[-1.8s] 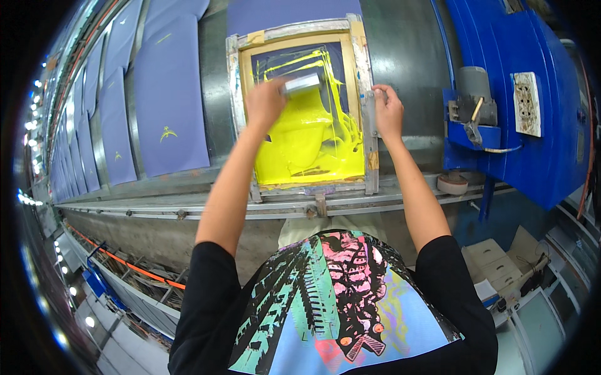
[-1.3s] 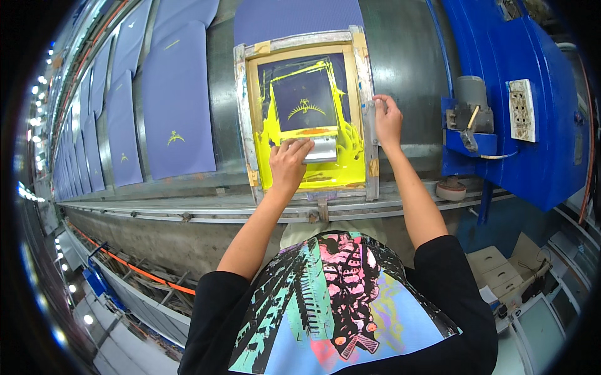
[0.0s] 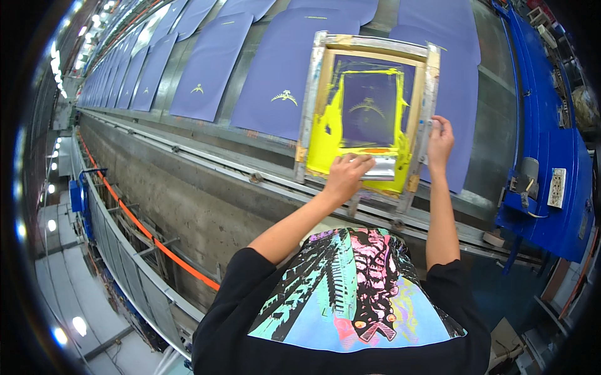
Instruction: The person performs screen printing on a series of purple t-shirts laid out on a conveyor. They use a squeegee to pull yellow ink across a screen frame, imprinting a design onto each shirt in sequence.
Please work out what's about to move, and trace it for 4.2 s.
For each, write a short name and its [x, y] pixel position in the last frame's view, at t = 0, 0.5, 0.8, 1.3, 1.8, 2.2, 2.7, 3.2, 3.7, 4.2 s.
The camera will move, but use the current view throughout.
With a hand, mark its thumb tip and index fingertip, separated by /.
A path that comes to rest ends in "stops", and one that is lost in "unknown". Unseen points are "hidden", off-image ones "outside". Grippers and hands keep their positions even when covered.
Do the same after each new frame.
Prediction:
screen printing frame: [367, 122] [319, 106] [318, 106] [318, 107] [316, 101] [320, 112] [327, 112] [337, 115] [303, 86] [335, 83]
metal-handled squeegee: [369, 165] [311, 149] [315, 101] [307, 128] [318, 93] [324, 86] [322, 124] [340, 149] [298, 111] [319, 69]
left hand: [360, 177]/[373, 163] [302, 154]/[308, 145] [302, 107]/[311, 102] [298, 126]/[311, 124] [306, 95]/[318, 92] [308, 92]/[318, 88] [311, 124]/[324, 122] [331, 155]/[345, 142] [287, 120]/[291, 112] [306, 73]/[311, 69]
right hand: [438, 123]/[434, 121] [385, 111]/[383, 110] [382, 110]/[382, 110] [382, 115]/[381, 115] [381, 110]/[380, 110] [382, 117]/[381, 118] [391, 114]/[390, 113] [401, 111]/[398, 110] [364, 88]/[363, 89] [386, 82]/[384, 82]

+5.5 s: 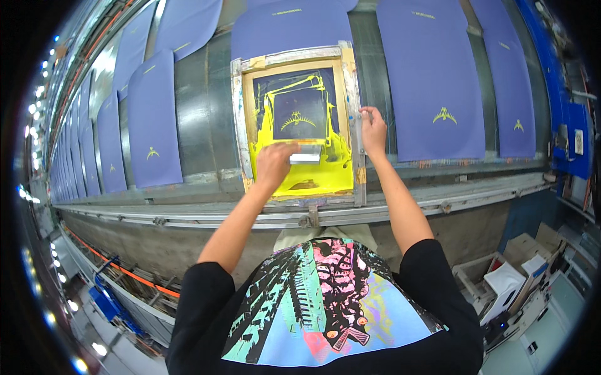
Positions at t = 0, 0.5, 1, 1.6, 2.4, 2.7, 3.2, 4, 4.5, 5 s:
screen printing frame: [299, 127] [299, 133] [316, 133] [318, 134] [296, 171] [303, 170] [298, 170] [299, 168] [327, 153] [288, 143]
metal-handled squeegee: [296, 154] [301, 127] [324, 164] [325, 180] [294, 160] [303, 196] [299, 173] [298, 166] [329, 183] [269, 184]
left hand: [287, 150]/[297, 143] [290, 129]/[302, 122] [317, 179]/[324, 163] [315, 190]/[321, 176] [284, 165]/[294, 158] [293, 197]/[304, 190] [289, 178]/[301, 173] [290, 170]/[300, 165] [323, 195]/[331, 184] [263, 195]/[264, 184]
right hand: [364, 111]/[362, 111] [363, 115]/[361, 114] [380, 113]/[377, 111] [384, 120]/[381, 120] [354, 158]/[352, 157] [363, 159]/[361, 159] [360, 158]/[358, 157] [355, 154]/[354, 153] [385, 137]/[383, 136] [351, 127]/[349, 127]

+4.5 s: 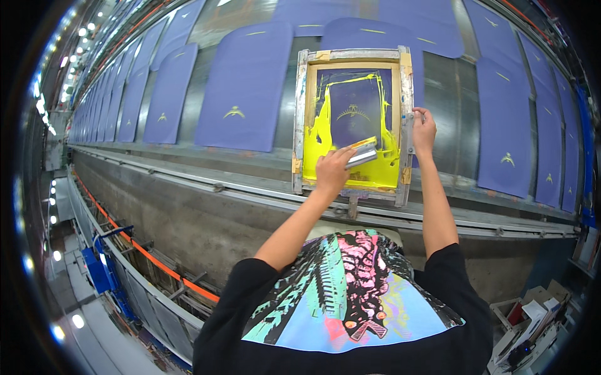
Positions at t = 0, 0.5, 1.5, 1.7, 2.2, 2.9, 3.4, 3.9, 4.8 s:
screen printing frame: [353, 125] [313, 105] [309, 103] [308, 99] [308, 101] [309, 104] [312, 107] [336, 114] [270, 121]
metal-handled squeegee: [354, 154] [288, 146] [306, 62] [308, 79] [305, 66] [305, 86] [312, 103] [334, 158] [266, 149]
left hand: [347, 168]/[357, 155] [279, 158]/[282, 145] [292, 72]/[299, 64] [296, 82]/[308, 77] [290, 78]/[300, 69] [292, 91]/[300, 82] [300, 106]/[312, 103] [323, 167]/[334, 153] [258, 151]/[266, 145]
right hand: [417, 112]/[414, 111] [383, 93]/[381, 94] [380, 90]/[379, 91] [381, 90]/[380, 90] [382, 93]/[380, 93] [382, 96]/[380, 97] [383, 95]/[381, 96] [403, 101]/[401, 101] [320, 104]/[321, 104]

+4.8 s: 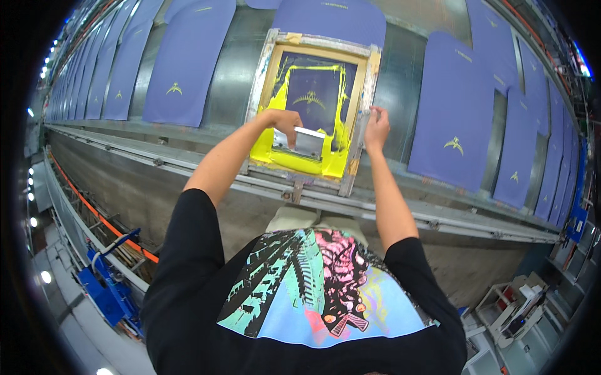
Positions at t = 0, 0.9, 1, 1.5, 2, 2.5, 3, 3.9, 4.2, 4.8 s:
screen printing frame: [310, 111] [311, 108] [311, 109] [321, 108] [316, 106] [322, 106] outside [388, 81] [401, 51] [398, 60]
metal-handled squeegee: [300, 142] [315, 72] [316, 75] [319, 136] [322, 72] [316, 137] outside [389, 32] [406, 58] [403, 26]
left hand: [290, 144]/[298, 137] [300, 75]/[313, 73] [302, 74]/[315, 72] [308, 134]/[320, 132] [309, 73]/[321, 69] [307, 137]/[318, 134] outside [375, 37]/[380, 33] [396, 59]/[408, 59] [391, 22]/[402, 22]
right hand: [375, 108]/[374, 107] [376, 108]/[374, 109] [376, 109]/[374, 109] [386, 112]/[384, 112] [381, 108]/[379, 108] [377, 110]/[376, 109] outside [458, 89]/[453, 88] [466, 64]/[461, 65] [464, 74]/[459, 74]

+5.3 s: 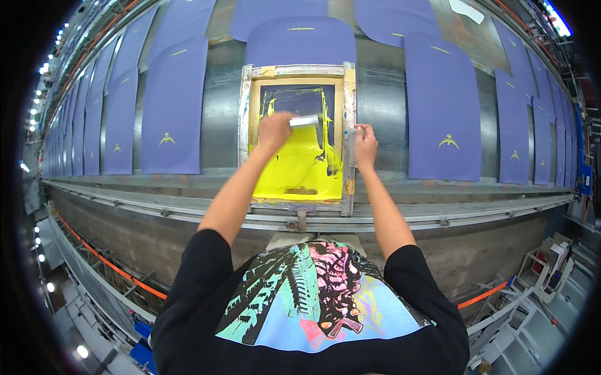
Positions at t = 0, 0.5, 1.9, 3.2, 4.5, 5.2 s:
screen printing frame: [298, 138] [310, 149] [313, 176] [304, 174] [324, 168] [297, 167]
metal-handled squeegee: [298, 121] [312, 151] [310, 198] [307, 178] [327, 201] [299, 191]
left hand: [287, 124]/[296, 118] [303, 153]/[312, 150] [305, 203]/[308, 197] [298, 180]/[306, 178] [319, 207]/[327, 198] [291, 196]/[295, 190]
right hand: [360, 128]/[358, 128] [358, 138]/[356, 137] [359, 169]/[358, 168] [352, 168]/[351, 167] [372, 158]/[370, 156] [344, 160]/[342, 159]

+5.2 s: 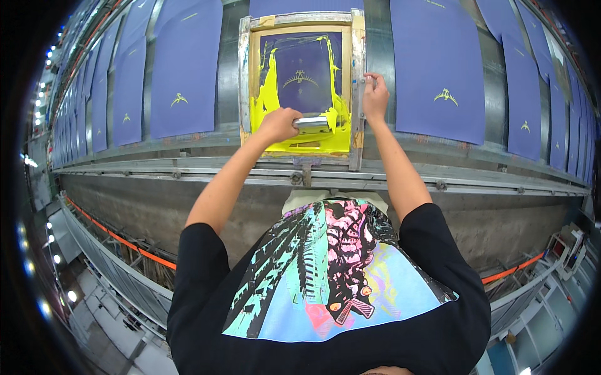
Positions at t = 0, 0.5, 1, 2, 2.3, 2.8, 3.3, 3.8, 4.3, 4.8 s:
screen printing frame: [301, 89] [303, 91] [305, 90] [301, 93] [301, 91] [307, 99] [284, 93] [294, 79] [306, 72] [306, 72]
metal-handled squeegee: [306, 124] [305, 52] [306, 100] [305, 55] [309, 53] [300, 133] [278, 135] [320, 116] [347, 94] [360, 91]
left hand: [294, 130]/[300, 124] [289, 57]/[297, 51] [296, 100]/[308, 95] [294, 56]/[305, 51] [297, 54]/[306, 49] [289, 138]/[301, 129] [268, 142]/[276, 134] [306, 123]/[318, 111] [341, 94]/[346, 89] [356, 89]/[359, 84]
right hand: [369, 77]/[367, 77] [372, 70]/[370, 70] [374, 66]/[372, 67] [372, 68]/[369, 70] [373, 66]/[370, 68] [367, 76]/[365, 76] [342, 74]/[341, 74] [379, 68]/[379, 67] [476, 93]/[483, 88] [540, 116]/[539, 110]

